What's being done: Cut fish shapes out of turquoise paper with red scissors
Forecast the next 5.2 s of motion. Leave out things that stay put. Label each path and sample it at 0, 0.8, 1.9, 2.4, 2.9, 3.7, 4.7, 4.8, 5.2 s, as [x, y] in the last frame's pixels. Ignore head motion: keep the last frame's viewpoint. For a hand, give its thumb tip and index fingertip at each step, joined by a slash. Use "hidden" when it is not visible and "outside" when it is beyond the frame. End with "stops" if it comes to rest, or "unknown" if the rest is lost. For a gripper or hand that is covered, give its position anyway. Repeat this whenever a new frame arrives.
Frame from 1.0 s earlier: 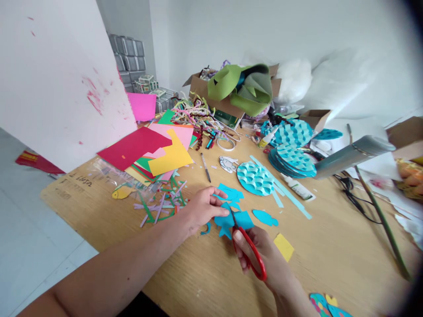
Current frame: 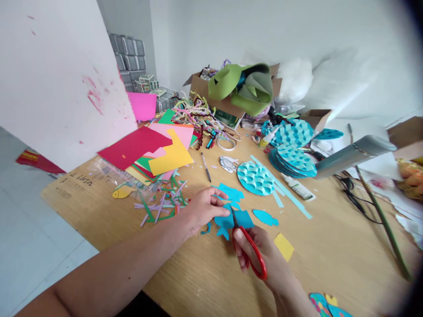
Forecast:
right hand: [227, 231]/[238, 255] [226, 231]/[242, 255] [229, 230]/[240, 255] [232, 227]/[239, 253] [231, 228]/[240, 253] [231, 227]/[236, 247] [228, 232]/[239, 247] [228, 233]/[239, 247] [233, 234]/[241, 250]

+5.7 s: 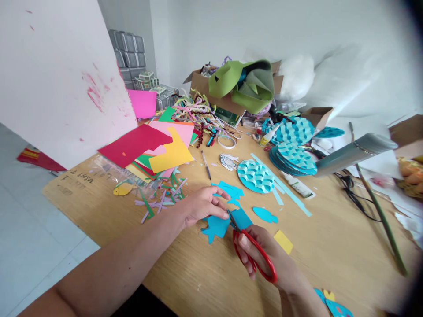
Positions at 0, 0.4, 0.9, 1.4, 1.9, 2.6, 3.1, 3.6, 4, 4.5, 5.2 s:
red scissors: [251, 247] [250, 246] [250, 246] [251, 247] [251, 248] [251, 246] [251, 245] [246, 291] [263, 229] [296, 223] [297, 230]
turquoise paper fish cutout: [221, 202] [221, 201] [221, 201] [221, 201] [221, 201] [221, 201] [218, 199] [214, 198] [231, 196] [266, 207] [270, 216]
jagged turquoise paper offcut: [216, 227] [216, 227] [217, 227] [217, 227] [215, 222] [217, 221] [215, 216] [218, 236] stops
left hand: [230, 219]/[229, 200] [232, 219]/[230, 200] [231, 218]/[230, 199] [230, 218]/[231, 200] [231, 216]/[230, 198] [231, 215]/[229, 198] [227, 207]/[225, 193] [222, 192]/[215, 180] [229, 202]/[222, 187] [238, 205]/[227, 191] [233, 229]/[230, 209]
right hand: [235, 236]/[242, 254] [235, 234]/[241, 257] [235, 234]/[241, 257] [235, 233]/[243, 253] [235, 234]/[243, 251] [235, 232]/[243, 249] [237, 232]/[244, 246] outside/[239, 282] [244, 218]/[253, 216] [278, 208]/[286, 215] [291, 223]/[300, 226]

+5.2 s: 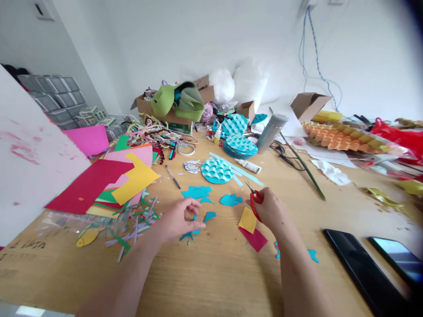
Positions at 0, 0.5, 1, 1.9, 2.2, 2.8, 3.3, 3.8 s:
red scissors: [254, 202] [245, 197] [228, 207] [211, 215] [207, 205] [177, 197] [174, 195] [174, 195]
jagged turquoise paper offcut: [190, 234] [190, 234] [190, 234] [190, 234] [190, 234] [185, 243] [201, 257] hidden
small tapered turquoise paper scrap: [210, 216] [210, 216] [210, 216] [210, 216] [210, 216] [204, 221] [200, 225] hidden
angular turquoise paper with fish outline: [197, 192] [197, 192] [198, 193] [184, 180] [190, 179] [188, 174] stops
left hand: [204, 225]/[200, 209] [194, 205]/[193, 198] [188, 202]/[190, 190] [176, 189]/[178, 183] [183, 191]/[186, 188] [174, 180]/[184, 181] [171, 179]/[177, 179] [173, 180]/[175, 180]
right hand: [249, 198]/[255, 197] [238, 196]/[246, 198] [218, 202]/[227, 203] [206, 211]/[213, 209] [206, 206]/[207, 198] [181, 235]/[184, 211] [199, 275]/[187, 257] [309, 295]/[290, 286]

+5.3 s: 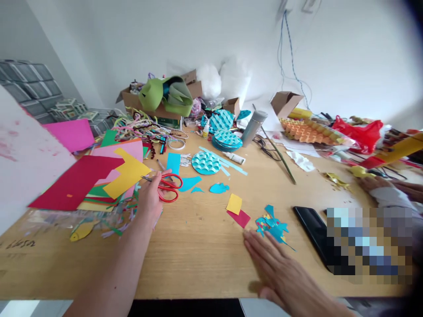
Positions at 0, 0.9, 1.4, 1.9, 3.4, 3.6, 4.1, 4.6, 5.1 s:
red scissors: [166, 186] [199, 190] [205, 194] [225, 187] [209, 195] [210, 194] [198, 211] stops
angular turquoise paper with fish outline: [173, 164] [191, 176] [193, 181] [197, 183] [188, 187] [188, 188] [179, 182] stops
left hand: [164, 171]/[168, 172] [176, 176]/[190, 183] [184, 179]/[194, 185] [193, 188]/[188, 181] [193, 191]/[193, 190] [197, 195]/[199, 194] [187, 185]/[186, 189] [189, 188]/[189, 192] [191, 190]/[190, 194]
right hand: [255, 294]/[244, 245] [200, 193]/[198, 189] [201, 195]/[202, 191] [214, 182]/[217, 184] [197, 194]/[202, 192] [198, 193]/[203, 194] [189, 202]/[191, 215] stops

